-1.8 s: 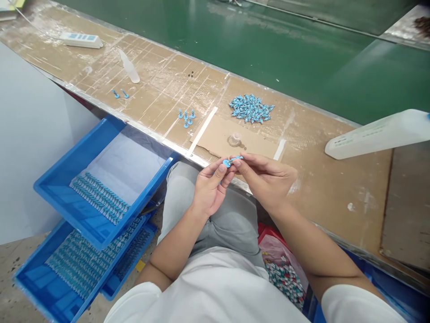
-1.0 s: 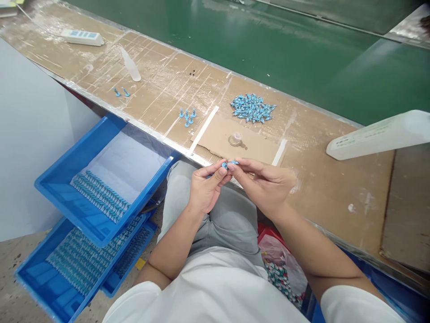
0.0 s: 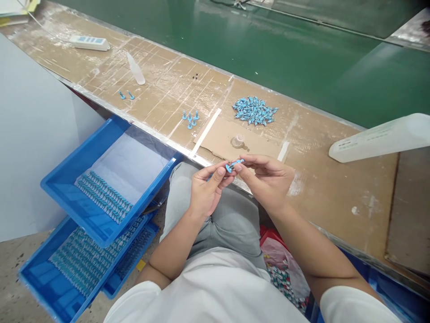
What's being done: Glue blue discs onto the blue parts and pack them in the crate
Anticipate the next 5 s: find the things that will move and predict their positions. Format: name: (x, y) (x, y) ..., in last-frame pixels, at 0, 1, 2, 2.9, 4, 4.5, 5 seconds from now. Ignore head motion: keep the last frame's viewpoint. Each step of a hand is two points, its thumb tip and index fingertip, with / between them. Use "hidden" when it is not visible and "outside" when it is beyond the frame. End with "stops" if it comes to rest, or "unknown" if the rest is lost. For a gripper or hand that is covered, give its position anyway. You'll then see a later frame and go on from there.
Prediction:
small blue figurine part: (236, 163) (236, 171) (229, 176) (240, 175) (245, 191) stops
small blue disc: (228, 169) (229, 180) (222, 183) (232, 185) (243, 204) stops
left hand: (225, 169)/(225, 164) (230, 180)/(224, 176) (224, 183)/(219, 179) (232, 186)/(227, 183) (244, 217)/(233, 202) stops
right hand: (235, 168)/(241, 158) (232, 178)/(236, 164) (226, 182)/(230, 166) (236, 184)/(233, 170) (241, 199)/(234, 183) (238, 204)/(233, 187) (238, 203)/(230, 186)

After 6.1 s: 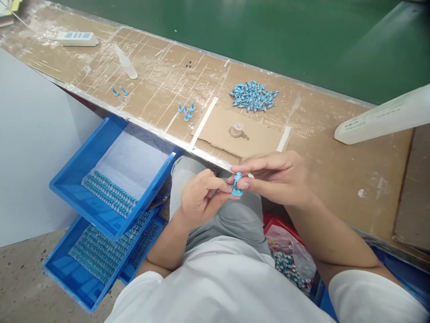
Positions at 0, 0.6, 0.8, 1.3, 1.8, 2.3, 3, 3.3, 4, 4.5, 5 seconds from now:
small blue figurine part: (237, 180) (234, 181) (236, 178) (209, 99) (197, 96) stops
small blue disc: (237, 193) (236, 194) (234, 190) (206, 105) (196, 101) stops
small blue disc: hidden hidden hidden (196, 177) (177, 176) (182, 174) (213, 173) (218, 177) (219, 176) (217, 172) (218, 170)
small blue disc: hidden hidden hidden (193, 170) (174, 167) (178, 164) (202, 176) hidden hidden hidden hidden
small blue disc: hidden hidden hidden (192, 178) (173, 176) (178, 173) (200, 176) hidden hidden hidden hidden
left hand: (238, 205)/(232, 192) (235, 195)/(232, 195) (234, 196)/(225, 184) (187, 162)/(195, 154) (168, 161)/(178, 147) (174, 158)/(182, 147) (200, 167)/(203, 161) (218, 178)/(222, 170) (218, 178)/(218, 170) (217, 175)/(215, 167) (219, 172)/(217, 165)
right hand: (239, 189)/(235, 170) (236, 188)/(230, 173) (237, 184)/(233, 171) (208, 106)/(211, 99) (197, 100)/(199, 94) (193, 184)/(185, 175) (216, 173)/(215, 176) (222, 173)/(225, 186) (229, 171)/(231, 174) (265, 105)/(265, 100) (271, 108)/(271, 103)

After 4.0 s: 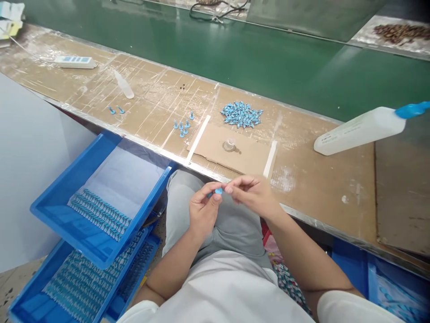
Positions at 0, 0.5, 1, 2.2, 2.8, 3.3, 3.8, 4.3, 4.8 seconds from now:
small blue figurine part: hidden (256, 122) (260, 123) (235, 141) (248, 135) (232, 172) (231, 175) stops
small blue disc: (218, 191) (215, 187) (216, 184) (217, 184) (218, 172) (223, 175) (223, 176) stops
left hand: (217, 193)/(216, 185) (215, 190)/(213, 182) (217, 186)/(215, 179) (216, 186)/(215, 180) (216, 173)/(217, 168) (221, 175)/(223, 170) (221, 177)/(222, 171) (222, 178)/(222, 172) (223, 183)/(222, 174)
right hand: (228, 186)/(230, 188) (253, 123)/(253, 118) (258, 125)/(259, 121) (237, 140)/(234, 137) (248, 136)/(250, 130) (235, 176)/(240, 168) (233, 181)/(237, 171) (232, 181)/(236, 171) (230, 184)/(234, 175)

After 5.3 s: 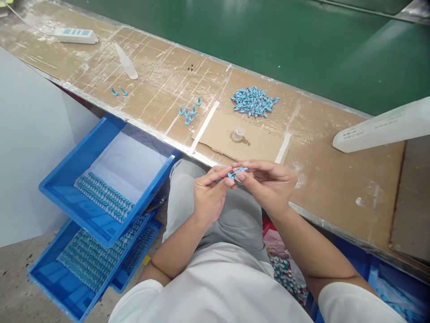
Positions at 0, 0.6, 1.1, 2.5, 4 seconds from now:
small blue figurine part: (240, 170) (243, 191) (242, 193) (212, 97) (202, 101)
small blue disc: (231, 176) (234, 199) (234, 205) (210, 103) (202, 105)
small blue disc: hidden hidden hidden (198, 177) (215, 177)
left hand: (233, 180)/(229, 169) (240, 205)/(227, 187) (238, 207)/(223, 200) (191, 167)/(199, 159) (209, 170)/(209, 161)
right hand: (237, 176)/(244, 167) (237, 197)/(242, 178) (236, 201)/(240, 184) (208, 100)/(213, 95) (217, 181)/(218, 176)

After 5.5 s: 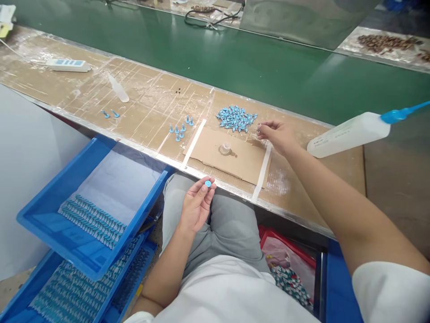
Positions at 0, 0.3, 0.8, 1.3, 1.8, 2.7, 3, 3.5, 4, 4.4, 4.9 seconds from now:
small blue figurine part: (259, 133) (239, 139) (229, 145) (232, 142) (229, 171) (222, 178) (222, 178) (223, 181) (228, 188) (232, 196) (233, 192)
small blue disc: (208, 183) (211, 183) (211, 185) (211, 175) (218, 175) (217, 179) (217, 179) (217, 183) (219, 191) (222, 200) (224, 196)
left hand: (207, 186)/(207, 180) (210, 186)/(208, 179) (209, 187)/(208, 180) (208, 176)/(210, 172) (214, 174)/(220, 172) (212, 176)/(217, 180) (213, 178)/(217, 179) (214, 182)/(218, 180) (217, 192)/(216, 188) (219, 199)/(217, 194) (221, 197)/(219, 192)
right hand: (257, 126)/(258, 126) (240, 139)/(241, 135) (231, 145)/(230, 141) (234, 140)/(235, 137) (230, 175)/(234, 166) (226, 183)/(224, 176) (225, 184)/(224, 176) (223, 189)/(225, 182) (226, 196)/(231, 186) (226, 202)/(231, 189) (230, 201)/(237, 193)

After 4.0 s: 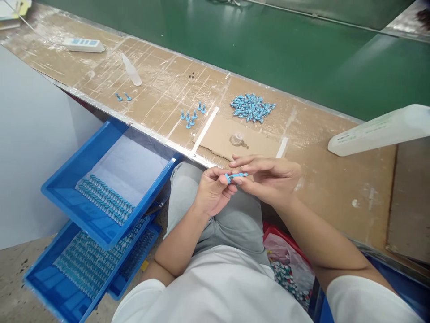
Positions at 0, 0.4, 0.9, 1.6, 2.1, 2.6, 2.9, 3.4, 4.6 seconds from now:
small blue figurine part: (239, 175) (243, 182) (244, 179) (238, 182) (233, 186) (233, 129) (212, 97) (209, 103) (209, 103)
small blue disc: (228, 179) (231, 187) (233, 183) (229, 189) (225, 195) (226, 139) (210, 103) (208, 107) (208, 107)
small blue disc: hidden hidden hidden hidden hidden hidden (189, 177) (181, 169) (207, 177)
left hand: (227, 177)/(225, 175) (229, 184)/(226, 181) (231, 182)/(228, 179) (228, 187)/(226, 181) (226, 194)/(219, 188) (209, 175)/(208, 169) (184, 168)/(193, 160) (176, 165)/(184, 151) (206, 180)/(207, 171)
right hand: (236, 182)/(243, 172) (236, 188)/(242, 175) (240, 186)/(249, 179) (230, 191)/(237, 168) (227, 192)/(222, 172) (225, 134)/(231, 121) (211, 102)/(213, 98) (214, 102)/(214, 97) (209, 180)/(220, 171)

